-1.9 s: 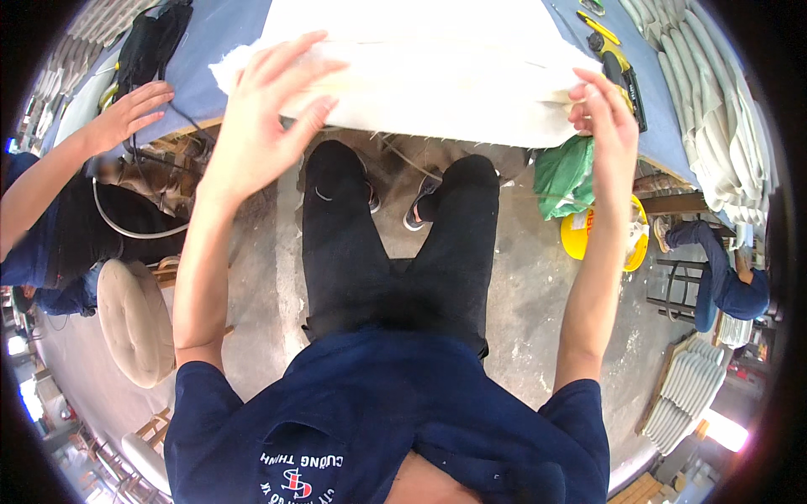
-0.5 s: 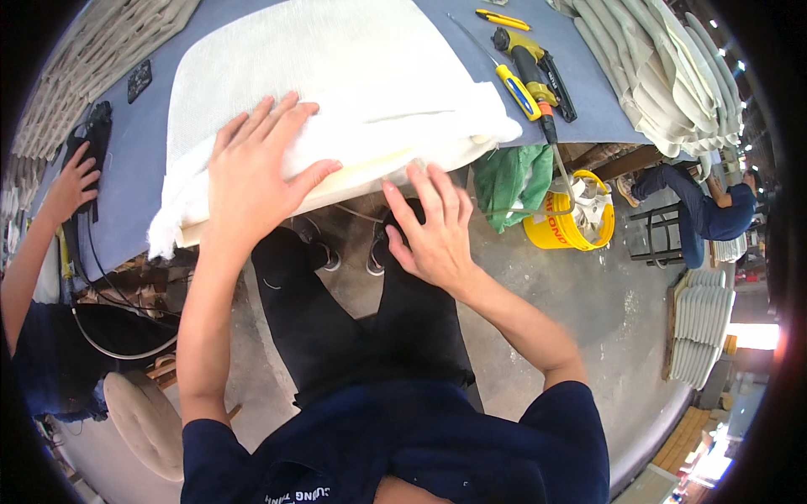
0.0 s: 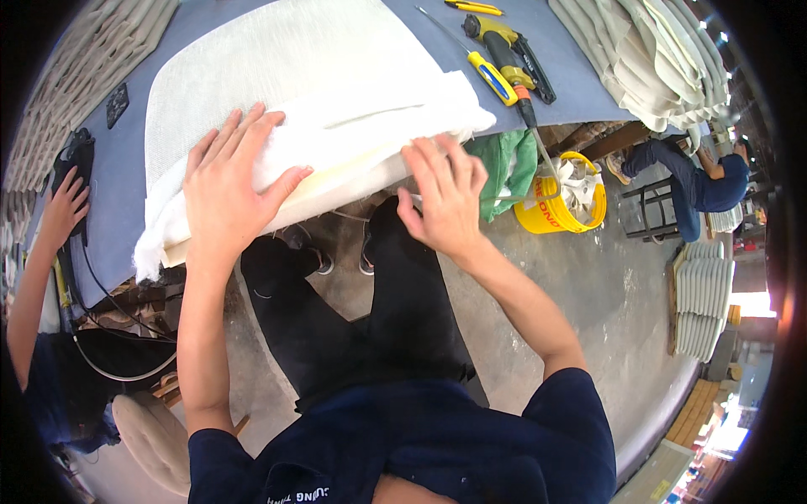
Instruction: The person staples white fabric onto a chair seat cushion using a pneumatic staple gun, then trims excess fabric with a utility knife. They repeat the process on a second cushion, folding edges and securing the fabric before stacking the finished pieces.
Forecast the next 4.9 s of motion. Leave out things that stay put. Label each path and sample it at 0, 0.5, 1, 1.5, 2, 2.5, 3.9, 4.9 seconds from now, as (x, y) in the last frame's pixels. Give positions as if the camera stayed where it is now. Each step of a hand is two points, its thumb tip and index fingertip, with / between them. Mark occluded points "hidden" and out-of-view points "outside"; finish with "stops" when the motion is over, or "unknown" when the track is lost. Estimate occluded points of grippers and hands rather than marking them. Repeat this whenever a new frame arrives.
seat cushion with white fabric cover: (303, 103) (301, 105) (298, 102) (301, 93) (297, 95) (286, 92) (269, 107) (255, 110)
tuft of white batting: hidden hidden hidden (476, 120) (447, 213) (404, 169) (264, 307) (180, 291)
left hand: (299, 168)/(276, 118) (299, 169)/(275, 119) (299, 169)/(275, 120) (318, 142)/(319, 106) (402, 109)/(428, 95) (371, 118)/(405, 90) (180, 180)/(176, 190) (178, 171)/(171, 198)
right hand: (412, 192)/(411, 145) (427, 180)/(431, 143) (429, 190)/(430, 143) (484, 119)/(490, 134) (458, 229)/(450, 218) (378, 184)/(393, 199) (240, 276)/(258, 311) (162, 247)/(149, 278)

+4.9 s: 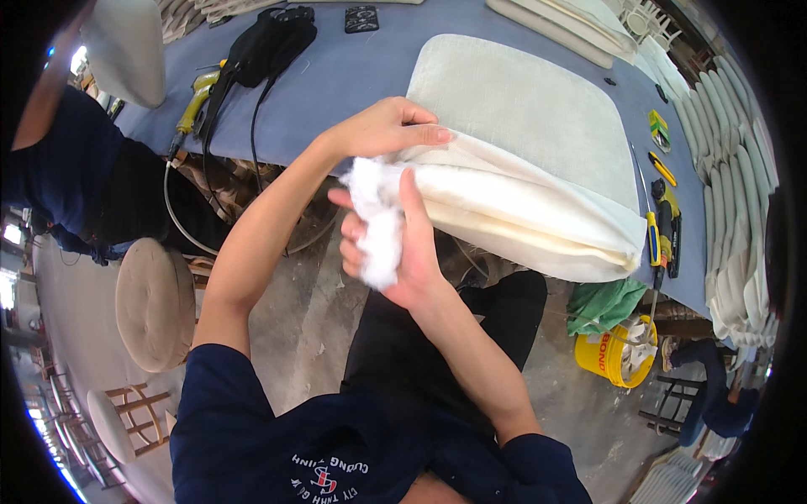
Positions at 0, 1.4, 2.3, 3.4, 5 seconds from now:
left hand: (448, 137)/(415, 147) (425, 274)/(439, 261) (362, 215)/(390, 231) (372, 205)/(365, 256) (555, 114)/(569, 97)
right hand: (396, 181)/(348, 190) (596, 288)/(608, 285) (602, 288)/(583, 300) (539, 235)/(502, 254) (510, 233)/(487, 268)

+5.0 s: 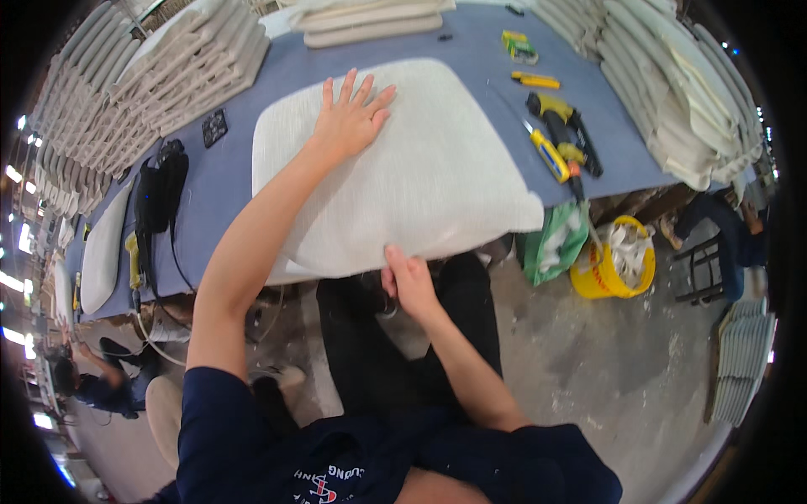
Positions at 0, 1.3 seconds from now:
left hand: (384, 113)/(390, 88) (382, 241)/(397, 185)
right hand: (389, 245)/(389, 284) (528, 140)/(538, 136)

